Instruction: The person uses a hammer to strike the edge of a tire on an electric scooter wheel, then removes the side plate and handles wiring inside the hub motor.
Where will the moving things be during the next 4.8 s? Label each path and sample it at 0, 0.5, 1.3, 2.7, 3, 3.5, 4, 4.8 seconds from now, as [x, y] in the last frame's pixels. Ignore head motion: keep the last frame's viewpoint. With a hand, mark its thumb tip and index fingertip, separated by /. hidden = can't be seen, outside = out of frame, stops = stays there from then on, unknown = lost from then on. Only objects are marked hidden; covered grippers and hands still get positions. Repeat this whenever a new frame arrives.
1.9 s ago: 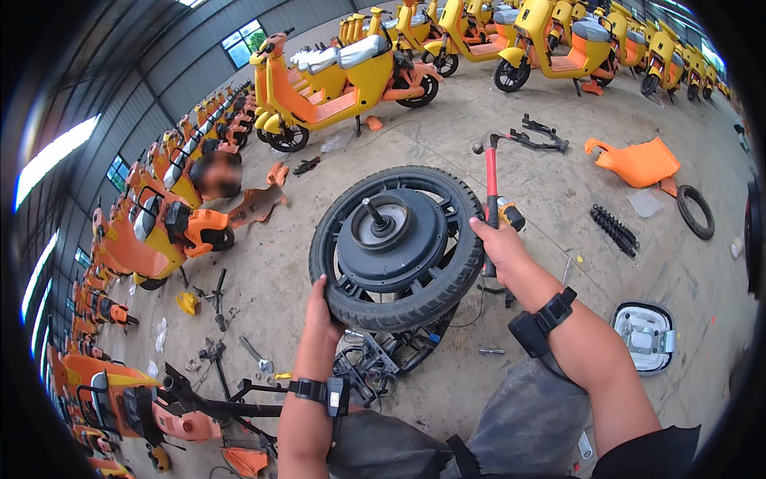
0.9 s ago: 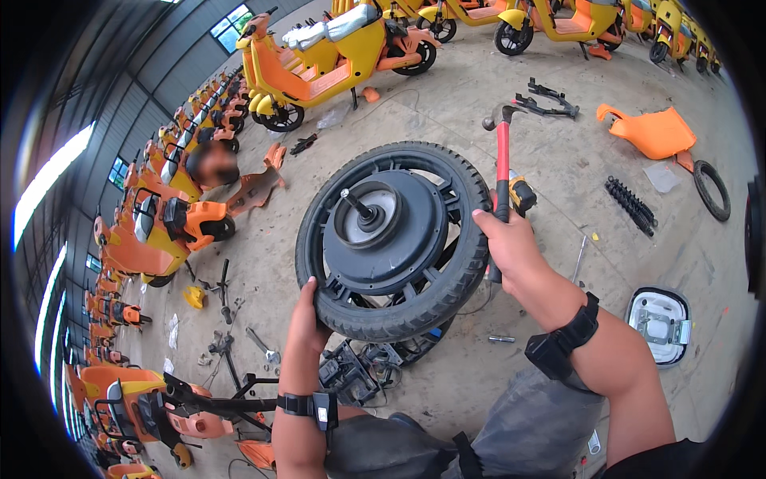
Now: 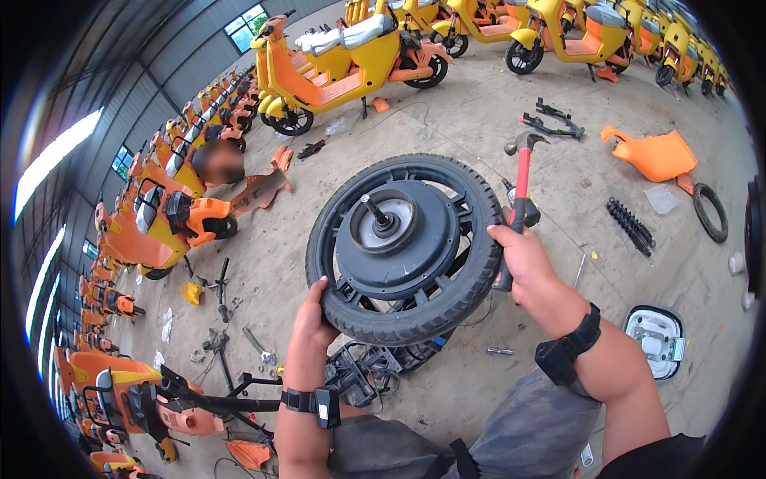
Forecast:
scooter wheel with hub motor: [405, 248] [404, 248] [422, 245] stops
red and black claw hammer: [519, 204] [517, 197] [542, 209] [378, 307] [360, 311] [335, 351] [344, 345] [345, 344]
round dark motor side plate: [396, 236] [397, 237] [423, 231] [410, 236] stops
left hand: [322, 278]/[336, 281] [332, 276]/[345, 278] [356, 267]/[368, 270] [311, 289]/[341, 292] [310, 324]/[342, 313] [343, 339]/[357, 344] [352, 334]/[365, 340] [355, 335]/[366, 340]
right hand: [494, 225]/[495, 215] [494, 226]/[489, 225] [519, 222]/[512, 226] [415, 358]/[416, 345] [398, 365]/[395, 332] [377, 401]/[368, 357] [381, 397]/[377, 358] [383, 395]/[377, 357]

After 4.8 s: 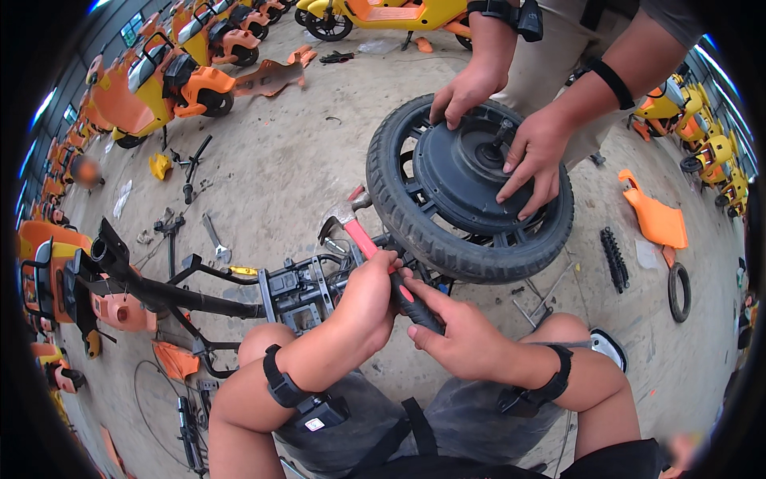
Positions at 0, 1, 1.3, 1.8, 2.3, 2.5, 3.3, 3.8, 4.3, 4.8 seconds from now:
red and black claw hammer: [377, 259] [363, 254] [387, 263] [383, 265] [390, 267] [394, 271] [392, 270] [383, 253] [375, 268] [390, 333]
round dark motor side plate: [479, 171] [479, 171] [479, 171] [467, 166] [505, 140] [539, 113] hidden hidden hidden hidden
left hand: [391, 251]/[400, 262] [363, 223]/[370, 232] [382, 229]/[388, 240] [385, 235]/[388, 244] [391, 240]/[392, 247] [396, 241]/[395, 248] [396, 238]/[398, 245] [374, 223]/[385, 236] [365, 245]/[381, 254] [335, 218]/[343, 210]
right hand: [415, 331]/[411, 284] [500, 198]/[496, 185] [496, 183]/[496, 171] [492, 170]/[492, 167] [545, 147]/[543, 145] [570, 143]/[572, 132] [446, 265]/[444, 242] [447, 267]/[441, 268] [383, 323]/[389, 332] [399, 355]/[407, 363]

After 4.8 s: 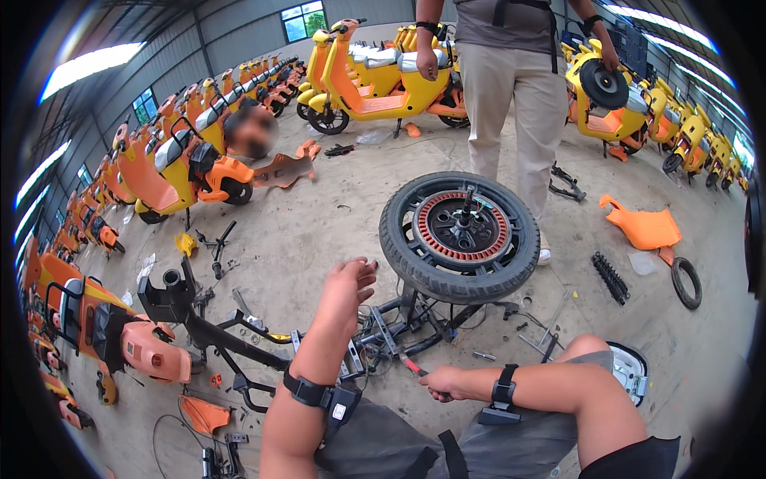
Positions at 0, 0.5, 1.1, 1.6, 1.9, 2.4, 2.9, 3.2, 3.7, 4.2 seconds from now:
red and black claw hammer: [409, 365] [427, 260] [419, 351] [419, 356] [426, 315] [417, 337] [585, 179] [555, 201] [558, 193] [562, 186]
left hand: [362, 263]/[366, 261] [335, 256]/[343, 252] [319, 264]/[324, 258] [334, 264]/[340, 257] [333, 260]/[338, 256] [338, 235]/[343, 246] [387, 221]/[398, 228] [385, 227]/[391, 232] [381, 224]/[387, 229] [373, 221]/[374, 221]
right hand: [419, 384]/[427, 389] [427, 322]/[430, 326] [427, 362]/[434, 366] [423, 366]/[431, 372] [432, 342]/[440, 351] [458, 372]/[467, 380] [554, 201]/[550, 211] [541, 214]/[533, 220] [536, 214]/[533, 216] [535, 206]/[534, 211]

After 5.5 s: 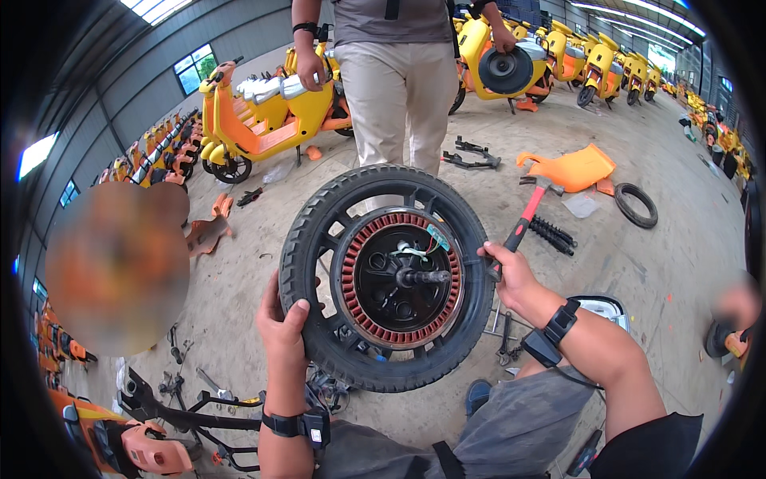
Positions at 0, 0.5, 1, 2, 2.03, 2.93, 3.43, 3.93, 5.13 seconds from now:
scooter wheel with hub motor: [388, 278] [412, 295] [444, 323] [401, 366] [399, 367] [390, 365] [379, 366] stops
red and black claw hammer: [522, 226] [523, 268] [551, 241] [521, 242] [518, 243] [494, 249] [520, 283] [532, 329] [500, 379]
left hand: [303, 299]/[288, 268] [343, 311]/[320, 277] [436, 361]/[441, 330] [392, 348]/[388, 313] [390, 348]/[386, 315] [365, 354]/[358, 331] [326, 435]/[315, 412] outside outside
right hand: [489, 244]/[484, 251] [507, 267]/[509, 274] [535, 230]/[537, 239] [520, 229]/[515, 234] [517, 228]/[512, 234] [486, 237]/[488, 245] [515, 271]/[502, 277] [543, 321]/[534, 326] [514, 357]/[519, 375]

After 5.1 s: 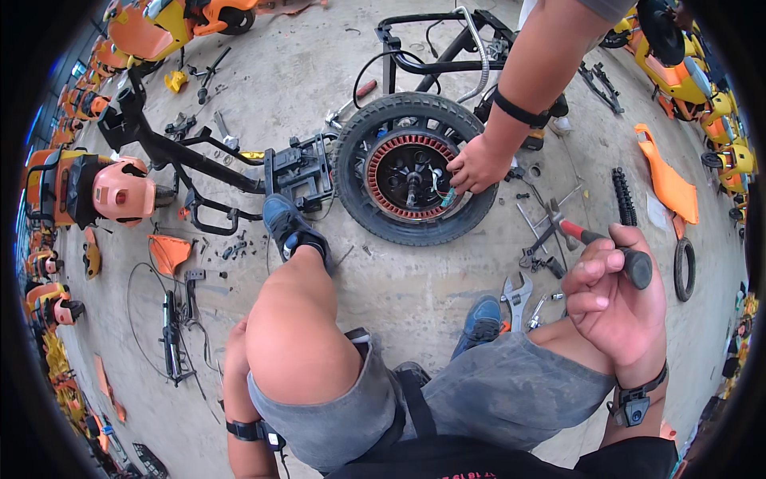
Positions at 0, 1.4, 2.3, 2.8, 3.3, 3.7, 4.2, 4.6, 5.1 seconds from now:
red and black claw hammer: [590, 241] hidden [602, 225] [606, 227] [606, 228] stops
left hand: [246, 340]/[254, 321] [256, 331]/[265, 318] [260, 339]/[268, 323] [262, 339]/[271, 322] [253, 327]/[265, 323] [265, 335]/[281, 331] [273, 331]/[288, 329] [278, 333]/[294, 330] [273, 317]/[287, 316]

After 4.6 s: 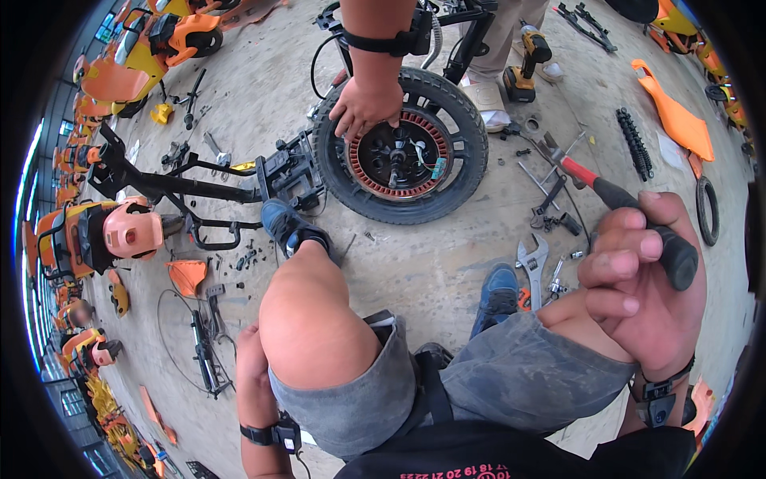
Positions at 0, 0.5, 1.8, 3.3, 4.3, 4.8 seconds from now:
red and black claw hammer: [606, 190] [601, 188] [612, 200] [581, 106] [538, 93] [523, 105]
left hand: [280, 336]/[297, 331] [274, 321]/[290, 318] [230, 321]/[239, 316] [398, 165]/[409, 186] [396, 164]/[400, 191] [396, 164]/[402, 191]
right hand: [648, 197]/[647, 220] [644, 191]/[639, 213] [638, 194]/[644, 224] [589, 82]/[605, 105] [532, 71]/[535, 88] [509, 119]/[508, 131]

